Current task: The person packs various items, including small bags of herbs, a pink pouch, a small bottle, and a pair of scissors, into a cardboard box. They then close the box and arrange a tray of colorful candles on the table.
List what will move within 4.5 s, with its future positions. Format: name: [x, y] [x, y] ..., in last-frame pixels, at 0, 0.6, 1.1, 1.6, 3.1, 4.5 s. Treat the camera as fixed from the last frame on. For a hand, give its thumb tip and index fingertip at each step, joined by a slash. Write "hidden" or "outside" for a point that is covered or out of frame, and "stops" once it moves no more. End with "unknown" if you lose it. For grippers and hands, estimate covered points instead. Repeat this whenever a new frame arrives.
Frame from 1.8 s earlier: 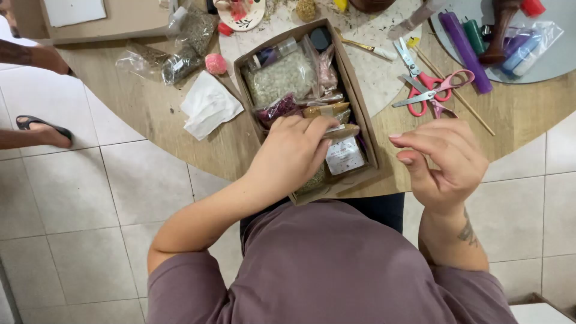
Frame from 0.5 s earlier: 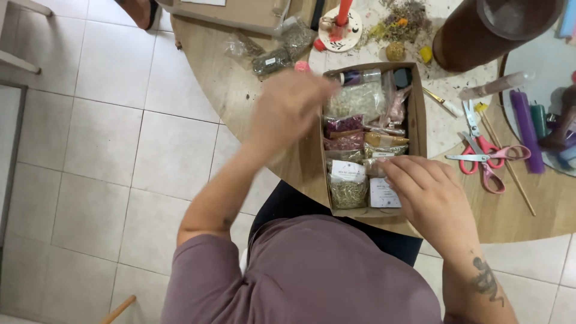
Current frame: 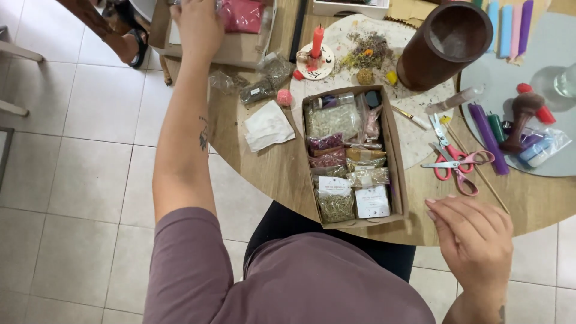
clear bag of brown herbs: [225, 83] [229, 82] [281, 78] [392, 99] [405, 94] [397, 95]
left hand: [213, 18]/[216, 6] [216, 71]/[225, 66] [275, 80]/[271, 81] [395, 103]/[399, 85] [408, 86]/[399, 88] [409, 70]/[410, 70]
right hand: [432, 206]/[430, 204] [440, 197]/[440, 201] [409, 168]/[412, 162] [399, 101]/[404, 92] [407, 102]/[422, 92] [404, 105]/[412, 92]

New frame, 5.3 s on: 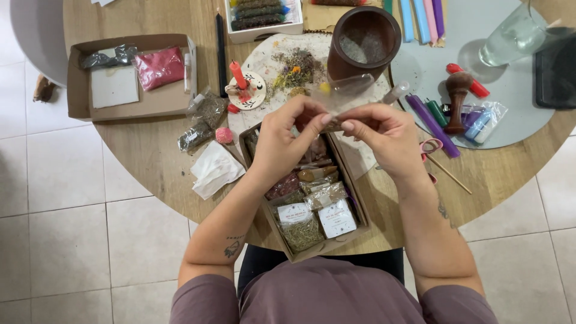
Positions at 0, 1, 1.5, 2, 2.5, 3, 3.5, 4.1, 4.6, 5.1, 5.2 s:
clear bag of brown herbs: [337, 117] [335, 115] [345, 123] [343, 115] [329, 122] [307, 133] [260, 163] [266, 165] stops
clear bag of green herbs: [210, 109] [210, 109] [210, 109] [210, 109] [210, 109] [210, 109] [210, 109] [210, 109] [205, 110] [228, 105] [276, 118]
left hand: [333, 119]/[330, 115] [336, 124]/[331, 114] [332, 128]/[340, 114] [338, 127]/[344, 114] [327, 124]/[323, 117] [219, 155]/[220, 153] [285, 195]/[268, 178] [200, 140]/[186, 124] [204, 119]/[183, 114] [209, 107]/[202, 104] [255, 118]/[244, 111]
right hand: [339, 123]/[342, 111] [341, 124]/[347, 104] [351, 115]/[349, 105] [348, 114]/[347, 102] [343, 121]/[346, 110] [328, 122]/[329, 117] [274, 149]/[275, 148] [313, 137]/[313, 133] [321, 140]/[322, 137] [323, 141]/[322, 133] [321, 147]/[323, 123]

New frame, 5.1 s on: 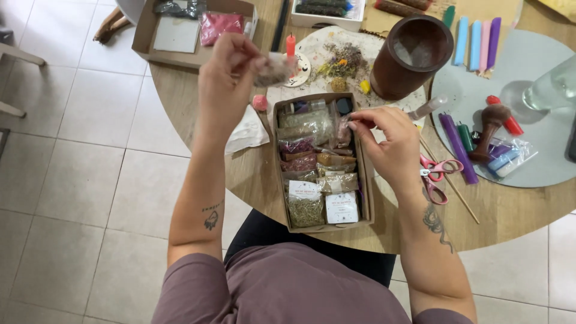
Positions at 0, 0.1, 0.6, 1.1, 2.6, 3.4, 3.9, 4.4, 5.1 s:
clear bag of green herbs: [275, 69] [315, 92] [396, 99] [379, 103] [378, 113] [366, 116] [349, 84] [375, 117] [375, 112]
left hand: [260, 61]/[256, 55] [298, 80]/[292, 70] [400, 127]/[395, 93] [376, 94]/[381, 89] [378, 106]/[378, 108] [369, 91]/[362, 94] [343, 70]/[343, 79] [375, 110]/[374, 84] [363, 95]/[369, 72]
right hand: [351, 124]/[352, 116] [347, 128]/[356, 106] [398, 98]/[409, 104] [390, 98]/[404, 87] [379, 108]/[383, 110] [374, 114]/[372, 124] [391, 112]/[423, 86] [382, 111]/[443, 67] [394, 102]/[482, 74]

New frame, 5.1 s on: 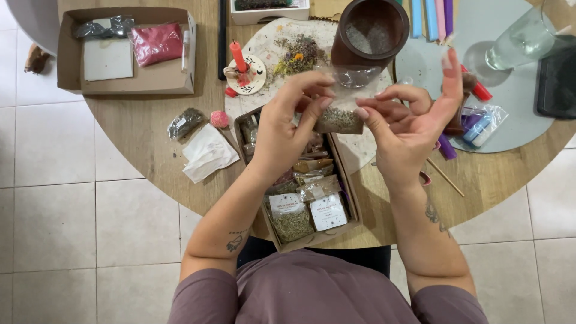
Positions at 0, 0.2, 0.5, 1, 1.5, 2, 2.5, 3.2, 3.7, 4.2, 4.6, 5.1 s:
clear bag of green herbs: [342, 112] [345, 115] [341, 117] [344, 105] [348, 96] [350, 101] [354, 106] [349, 110] [353, 104] [350, 101] [351, 101] [344, 111]
left hand: [324, 101]/[325, 79] [334, 108]/[338, 75] [332, 106]/[338, 82] [329, 102]/[329, 100] [333, 104]/[327, 101] [338, 110]/[331, 73] [346, 120]/[347, 95] [346, 117]/[343, 104] [341, 113]/[346, 98] [340, 107]/[340, 96] [340, 109]/[342, 99] [342, 114]/[344, 102]
right hand: [359, 103]/[445, 60] [366, 103]/[467, 71] [354, 110]/[424, 63] [357, 104]/[400, 75] [362, 106]/[407, 79] [359, 110]/[415, 73] [356, 110]/[403, 74] [348, 114]/[393, 77] [357, 109]/[405, 71] [356, 106]/[359, 106] [356, 106]/[364, 105] [344, 113]/[356, 112]

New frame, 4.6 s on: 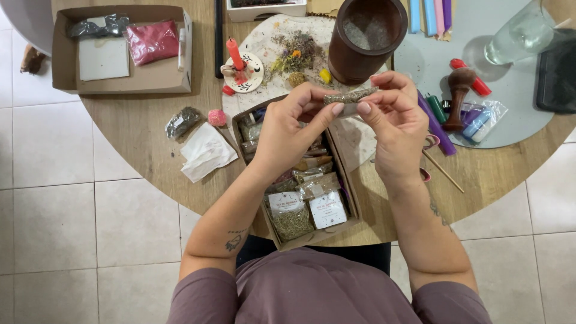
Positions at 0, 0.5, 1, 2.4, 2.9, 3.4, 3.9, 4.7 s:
clear bag of green herbs: [350, 97] [343, 108] [338, 116] [325, 190] [324, 220] [330, 217] stops
dark herb bag with small label: [183, 122] [183, 122] [183, 122] [183, 122] [183, 122] [183, 122] [175, 128] [329, 197]
left hand: [339, 106]/[341, 96] [341, 111]/[343, 98] [351, 134]/[348, 104] [297, 248]/[296, 217] [291, 242]/[283, 218] [144, 100]/[143, 105] [183, 134]/[178, 119] [311, 197]/[319, 203]
right hand: [354, 103]/[363, 101] [343, 110]/[355, 109] [344, 118]/[379, 95] [334, 194]/[328, 187] [329, 245]/[313, 204] [333, 261]/[321, 221] [396, 221]/[394, 199] [396, 194]/[388, 184]

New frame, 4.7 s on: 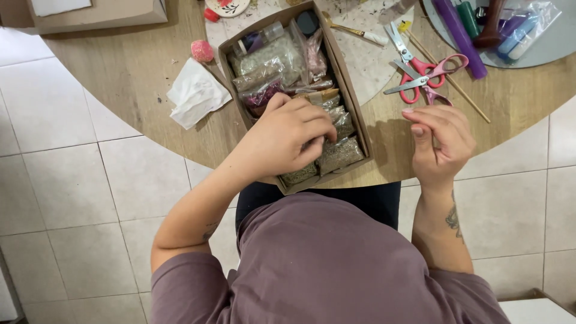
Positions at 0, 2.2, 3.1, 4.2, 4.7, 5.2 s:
dark herb bag with small label: [338, 134] [323, 143] stops
pink pouch: hidden hidden [230, 42] [276, 161] [283, 164] [296, 47]
right hand: [417, 124]/[407, 116] [431, 151]/[424, 129] [422, 139]/[412, 126] [291, 171]/[268, 150] [286, 164]/[287, 125] [305, 61]/[308, 37]

